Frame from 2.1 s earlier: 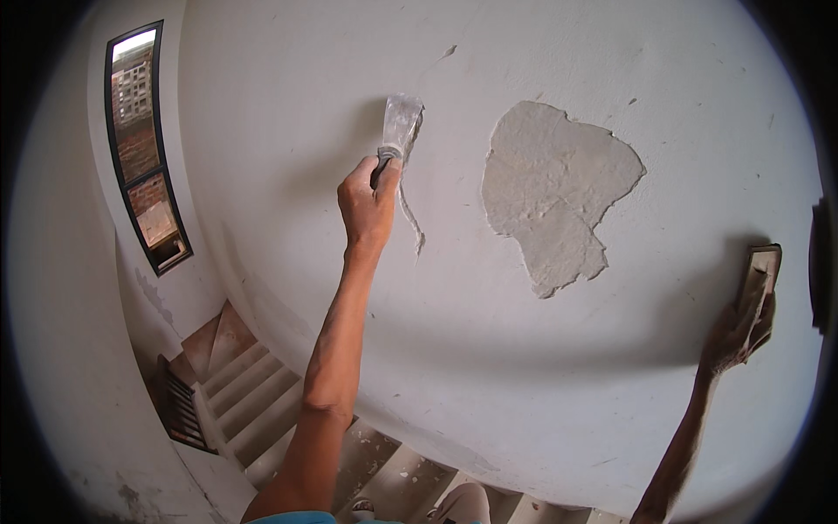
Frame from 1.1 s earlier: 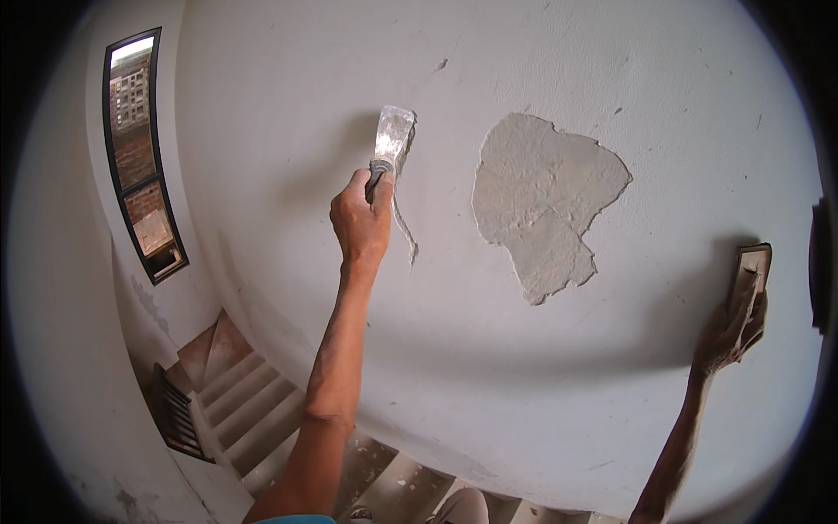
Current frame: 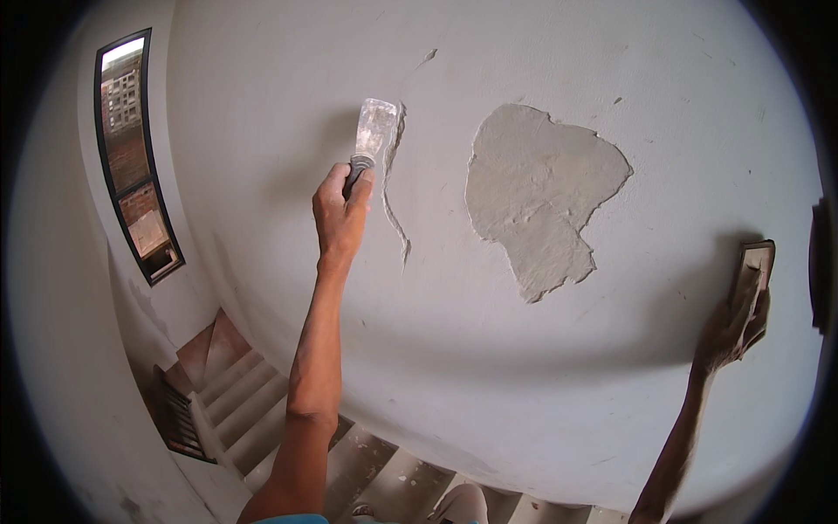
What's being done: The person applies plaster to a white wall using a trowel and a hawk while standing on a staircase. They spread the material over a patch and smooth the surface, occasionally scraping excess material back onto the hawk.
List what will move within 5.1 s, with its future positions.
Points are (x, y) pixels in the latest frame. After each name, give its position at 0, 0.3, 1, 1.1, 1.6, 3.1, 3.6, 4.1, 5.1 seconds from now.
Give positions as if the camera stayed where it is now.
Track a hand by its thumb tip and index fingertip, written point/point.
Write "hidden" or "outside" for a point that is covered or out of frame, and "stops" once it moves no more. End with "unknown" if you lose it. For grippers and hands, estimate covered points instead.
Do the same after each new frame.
metal putty knife: (369, 147) (369, 150) (364, 157) (365, 162) (370, 161) (395, 78) (396, 95) (421, 8) outside
left hand: (368, 170)/(363, 185) (368, 177)/(362, 192) (368, 181)/(368, 196) (368, 186)/(365, 200) (373, 186)/(369, 199) (393, 108)/(376, 122) (405, 112)/(401, 129) (427, 34)/(415, 51) (432, 8)/(410, 26)

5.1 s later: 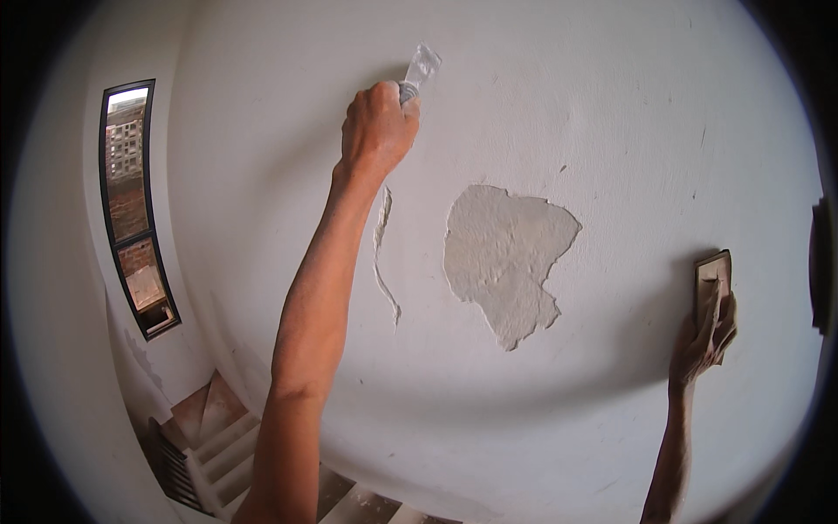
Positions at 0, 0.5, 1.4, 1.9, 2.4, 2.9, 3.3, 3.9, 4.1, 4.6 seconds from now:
metal putty knife: (414, 83) (413, 92) (418, 86) (425, 101) (442, 95) (440, 95) (438, 94) (427, 95) (429, 86) (426, 103)
left hand: (411, 103)/(393, 120) (411, 113)/(395, 126) (413, 114)/(399, 118) (420, 130)/(406, 105) (442, 120)/(435, 118) (440, 123)/(426, 110) (443, 115)/(438, 124) (431, 112)/(424, 127) (435, 106)/(431, 95) (429, 119)/(422, 109)

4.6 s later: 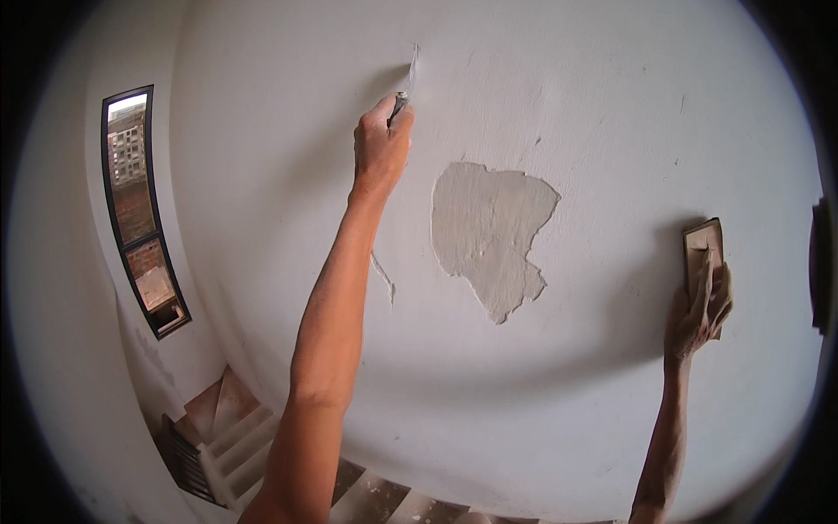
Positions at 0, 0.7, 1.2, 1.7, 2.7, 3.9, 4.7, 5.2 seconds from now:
metal putty knife: (405, 89) (405, 98) (398, 83) (412, 86) (411, 70) (414, 49) (415, 64) (414, 68)
left hand: (408, 104)/(403, 95) (412, 114)/(401, 98) (406, 105)/(404, 95) (412, 113)/(407, 118) (411, 96)/(404, 100) (417, 77)/(410, 84) (417, 88)/(414, 99) (418, 87)/(414, 94)

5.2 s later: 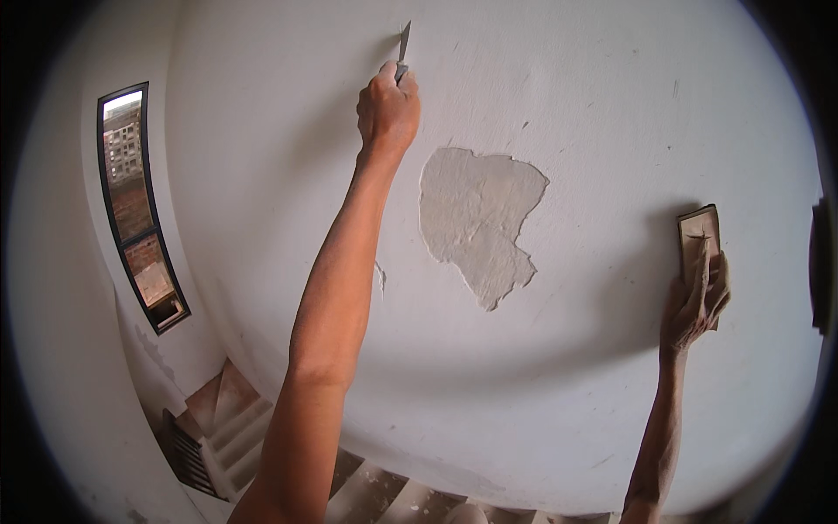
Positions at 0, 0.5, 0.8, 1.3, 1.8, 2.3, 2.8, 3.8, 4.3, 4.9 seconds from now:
metal putty knife: (402, 56) (401, 57) (389, 53) (326, 84) (392, 73) (398, 54) (403, 56) (403, 60) (400, 49) (401, 73)
left hand: (406, 75)/(403, 83) (405, 75)/(400, 81) (385, 66)/(381, 65) (331, 93)/(323, 94) (395, 94)/(391, 82) (404, 77)/(400, 80) (406, 81)/(394, 73) (408, 81)/(403, 83) (405, 78)/(393, 69) (399, 97)/(397, 95)

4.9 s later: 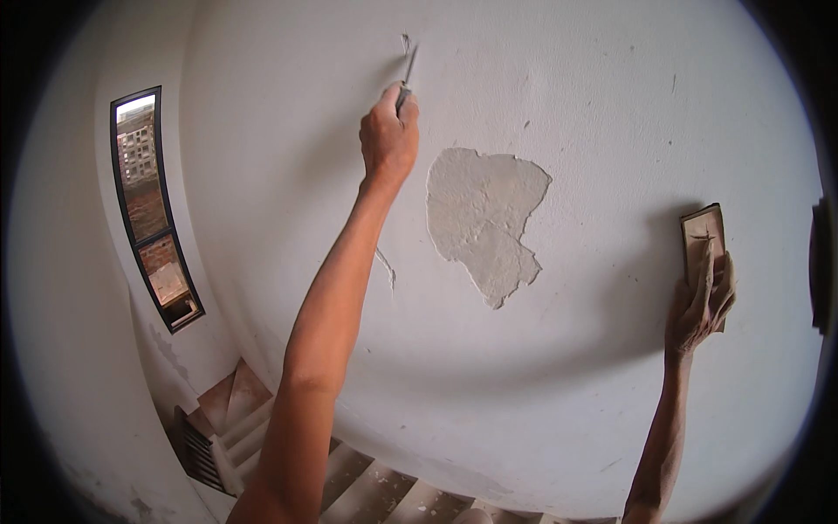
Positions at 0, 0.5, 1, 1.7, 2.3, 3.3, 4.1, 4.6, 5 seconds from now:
metal putty knife: (407, 79) (403, 67) (403, 78) (405, 70) (397, 57) (407, 52) (411, 54) (389, 49) (402, 117)
left hand: (406, 102)/(404, 100) (407, 88)/(408, 98) (404, 100)/(401, 111) (405, 98)/(396, 88) (393, 84)/(385, 69) (409, 73)/(402, 79) (417, 79)/(409, 80) (393, 62)/(391, 64) (403, 142)/(397, 133)

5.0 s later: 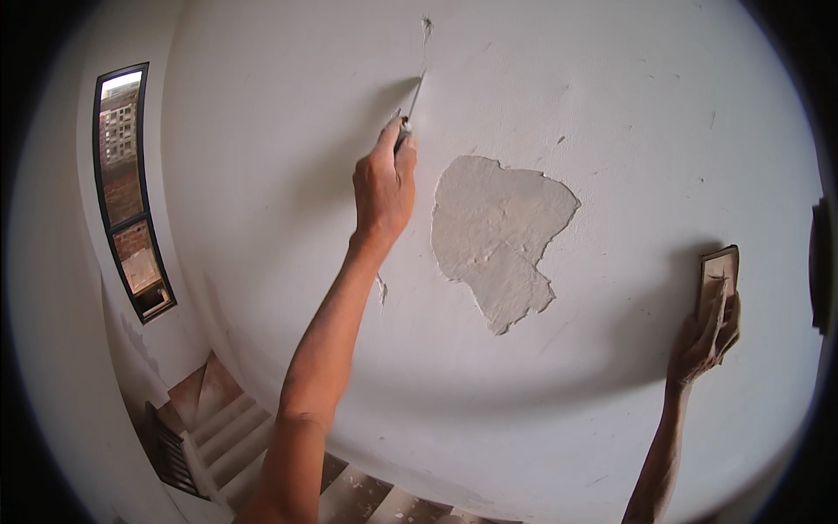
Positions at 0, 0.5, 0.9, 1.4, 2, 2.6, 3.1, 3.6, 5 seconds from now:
metal putty knife: (410, 113) (412, 83) (410, 98) (394, 123) (379, 104) (373, 149) (334, 180) (361, 139) (384, 135)
left hand: (408, 142)/(401, 130) (409, 103)/(407, 108) (409, 124)/(404, 119) (391, 157)/(380, 128) (378, 135)/(369, 113) (369, 170)/(372, 157) (329, 199)/(329, 184) (357, 167)/(354, 156) (379, 163)/(372, 154)

